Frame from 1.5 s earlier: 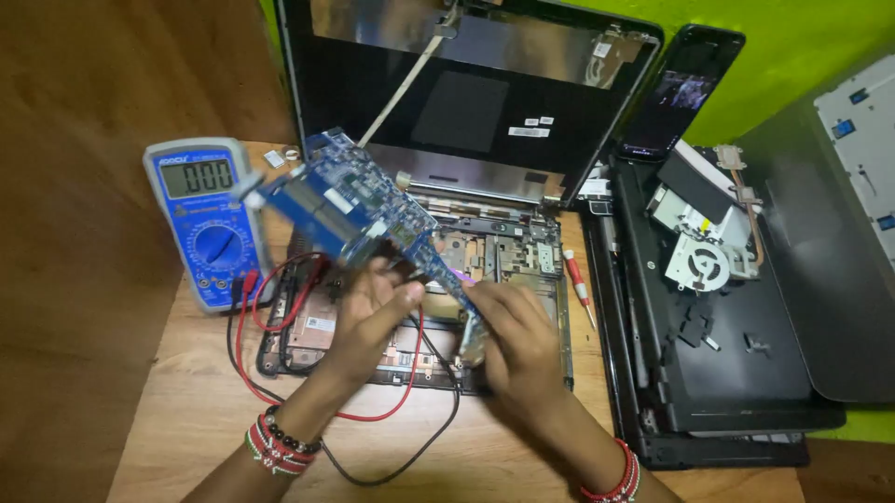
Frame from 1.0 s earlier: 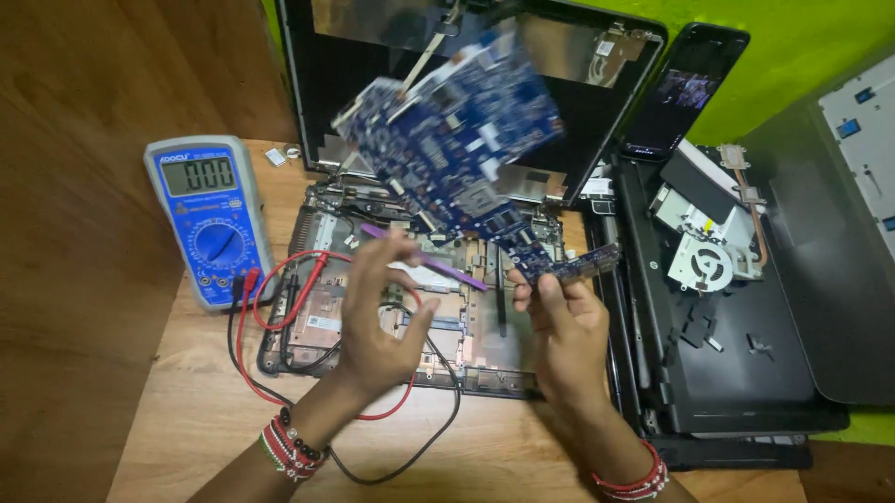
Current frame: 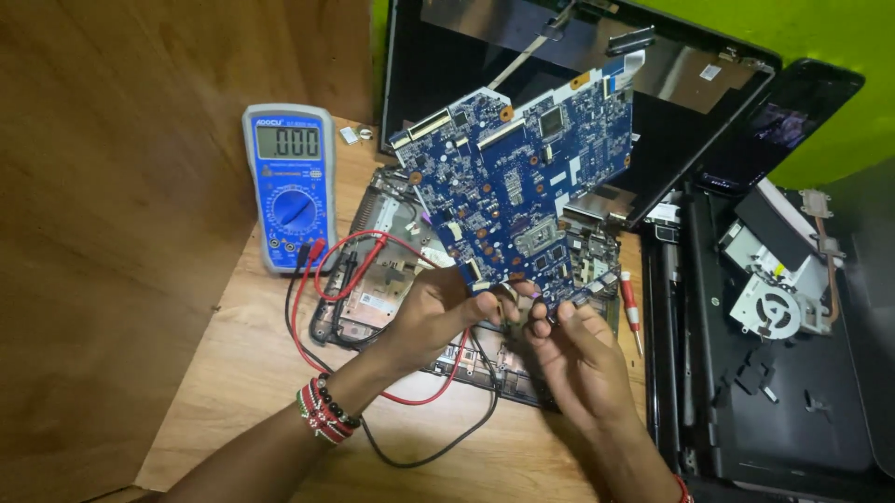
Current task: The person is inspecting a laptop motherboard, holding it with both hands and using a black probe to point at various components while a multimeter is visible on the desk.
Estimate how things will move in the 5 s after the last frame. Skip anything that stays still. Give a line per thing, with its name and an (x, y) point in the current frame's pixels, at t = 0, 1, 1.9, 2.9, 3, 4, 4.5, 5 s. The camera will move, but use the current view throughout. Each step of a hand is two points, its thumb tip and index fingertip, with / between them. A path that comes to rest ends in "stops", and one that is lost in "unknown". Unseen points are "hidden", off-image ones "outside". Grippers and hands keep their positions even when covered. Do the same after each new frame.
blue laptop motherboard: (520, 189) (513, 186) (512, 186) (512, 172) stops
left hand: (497, 301)/(520, 297) (496, 300)/(521, 293) (497, 301)/(521, 295) (456, 267)/(464, 292) (456, 267)/(463, 292) (457, 267)/(460, 296) (457, 265)/(457, 296) (464, 260)/(476, 280)
right hand: (562, 309)/(570, 321) (561, 309)/(567, 322) (560, 309)/(566, 321) (506, 357)/(521, 340) stops

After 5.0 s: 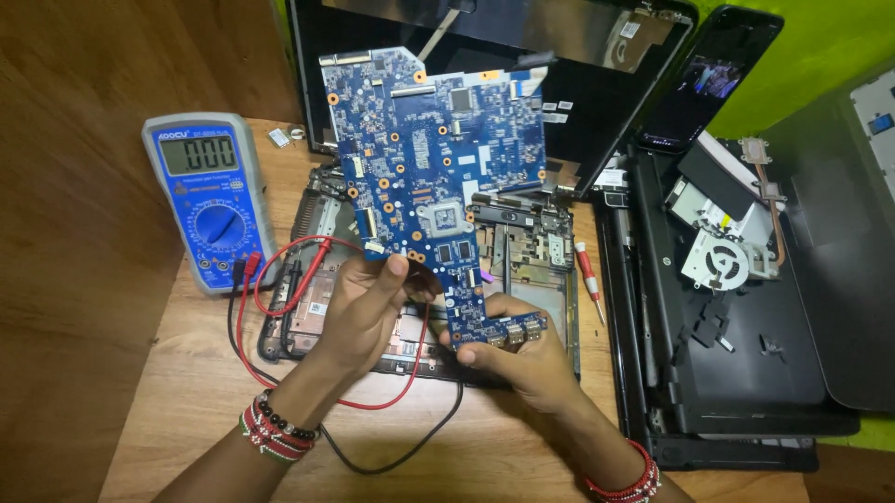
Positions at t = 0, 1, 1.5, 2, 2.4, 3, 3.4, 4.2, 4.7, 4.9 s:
blue laptop motherboard: (432, 159) (433, 165) (431, 167) (430, 170) (423, 169) (346, 146) (378, 145) (381, 155) (353, 149) (356, 150)
black tweezers: (506, 268) (506, 268) (506, 268) (506, 268) (506, 268) (506, 268) (506, 268) (523, 264) (490, 277) (504, 287)
left hand: (402, 258)/(419, 276) (404, 255)/(417, 258) (406, 254)/(415, 256) (410, 241)/(419, 245) (449, 287)/(458, 260) (391, 251)/(404, 241) (371, 248)/(412, 263) (411, 255)/(412, 254) (396, 240)/(404, 231) (395, 241)/(404, 232)
right hand: (457, 355)/(467, 332) (447, 351)/(464, 329) (449, 352)/(466, 329) (452, 346)/(466, 322) (457, 343)/(469, 319) (499, 301)/(483, 283) (513, 287)/(512, 259) (529, 291)/(523, 254) (493, 294)/(486, 273) (512, 292)/(513, 244)

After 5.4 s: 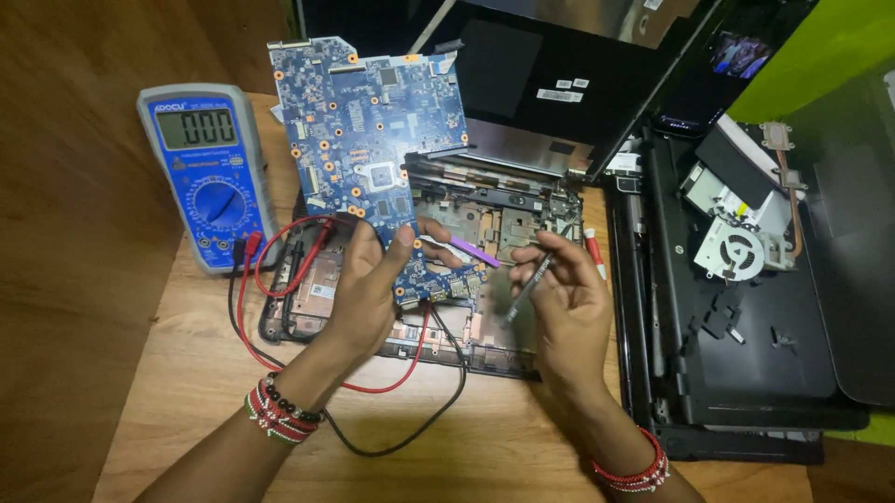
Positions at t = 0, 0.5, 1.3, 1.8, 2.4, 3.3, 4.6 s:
blue laptop motherboard: (371, 130) (374, 130) (376, 125) (382, 126) (383, 127) (401, 132) (419, 143)
black tweezers: (529, 286) (569, 259) (549, 268) (546, 269) (545, 270) (546, 268) (518, 312)
left hand: (405, 230)/(414, 221) (406, 229)/(412, 222) (409, 231)/(414, 222) (410, 229)/(414, 220) (410, 230)/(416, 221) (421, 240)/(431, 237) (394, 243)/(439, 260)
right hand: (530, 277)/(544, 236) (547, 266)/(533, 251) (520, 277)/(526, 267) (515, 280)/(523, 268) (518, 280)/(524, 269) (522, 275)/(526, 264) (475, 311)/(489, 302)

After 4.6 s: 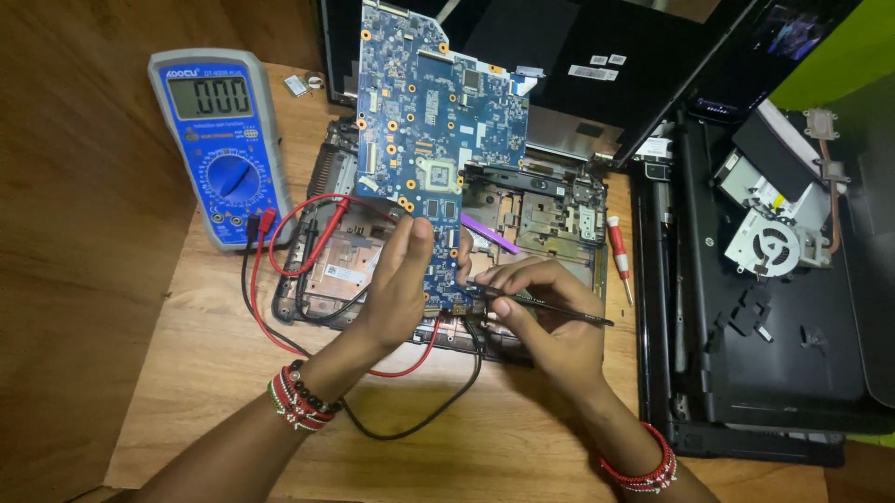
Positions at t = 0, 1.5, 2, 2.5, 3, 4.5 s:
blue laptop motherboard: (441, 123) (440, 132) (410, 117) (432, 124) (439, 125) (448, 127)
black tweezers: (538, 305) (539, 299) (562, 289) (570, 265) (566, 270) (569, 293)
left hand: (412, 228)/(457, 247) (461, 270)/(440, 240) (460, 245)/(429, 223) (472, 259)/(446, 230) (478, 261)/(453, 232) (483, 274)/(460, 241)
right hand: (494, 302)/(508, 293) (506, 298)/(518, 288) (524, 288)/(538, 281) (544, 269)/(551, 256) (539, 272)/(548, 258) (533, 289)/(530, 281)

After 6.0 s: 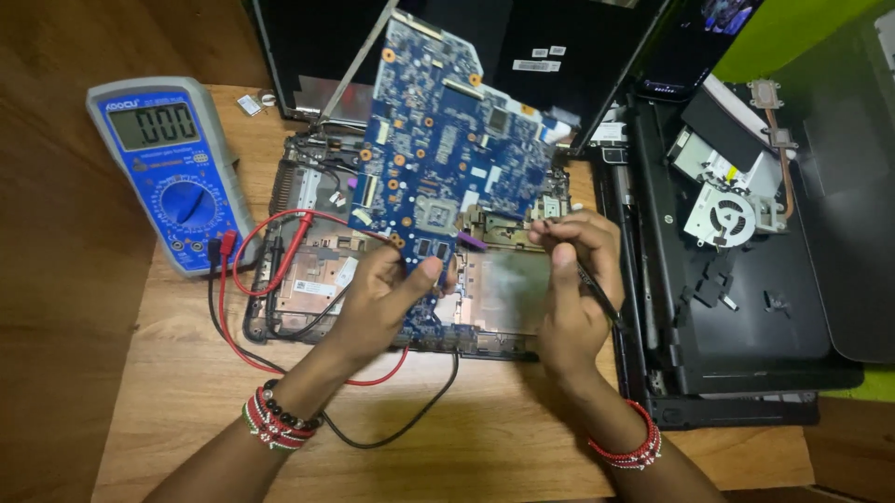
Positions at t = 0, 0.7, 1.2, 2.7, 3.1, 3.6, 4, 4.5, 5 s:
blue laptop motherboard: (454, 156) (438, 170) (439, 193) (481, 257) stops
black tweezers: (586, 278) (571, 278) (565, 282) (557, 330) stops
left hand: (439, 260)/(449, 271) (446, 275)/(455, 276) (437, 306)/(433, 328) (469, 314)/(455, 369) (465, 314)/(459, 364) (464, 310)/(466, 354) (465, 309)/(470, 350) (465, 308)/(474, 344) (467, 311)/(471, 343)
right hand: (569, 242)/(556, 233) (548, 250)/(555, 240) (542, 251)/(546, 240) (537, 301)/(549, 283) (535, 301)/(545, 282) stops

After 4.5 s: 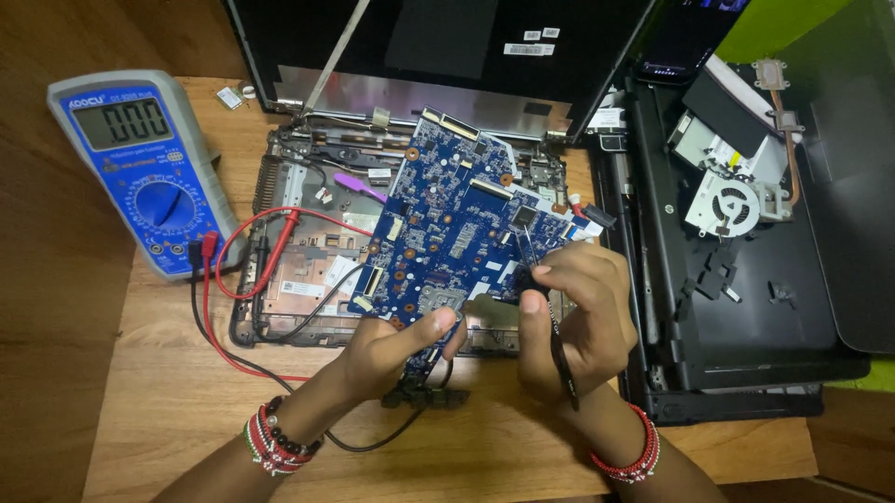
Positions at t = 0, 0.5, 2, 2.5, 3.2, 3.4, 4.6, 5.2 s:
blue laptop motherboard: (468, 249) (472, 251) (492, 262) stops
black tweezers: (551, 323) (555, 323) (533, 327) (522, 328) (519, 319) (519, 319) (502, 285) (506, 293)
left hand: (458, 305)/(468, 342) (460, 309)/(465, 341) (472, 331)/(459, 370) (471, 333)/(457, 379) (471, 333)/(456, 379) (471, 335)/(458, 378) (472, 325)/(461, 374) (474, 324)/(464, 368)
right hand: (531, 293)/(532, 274) (534, 293)/(539, 273) (507, 321)/(521, 282) (505, 321)/(514, 296) (500, 313)/(504, 297) (500, 312)/(503, 296) (480, 314)/(486, 277) (491, 324)/(491, 286)

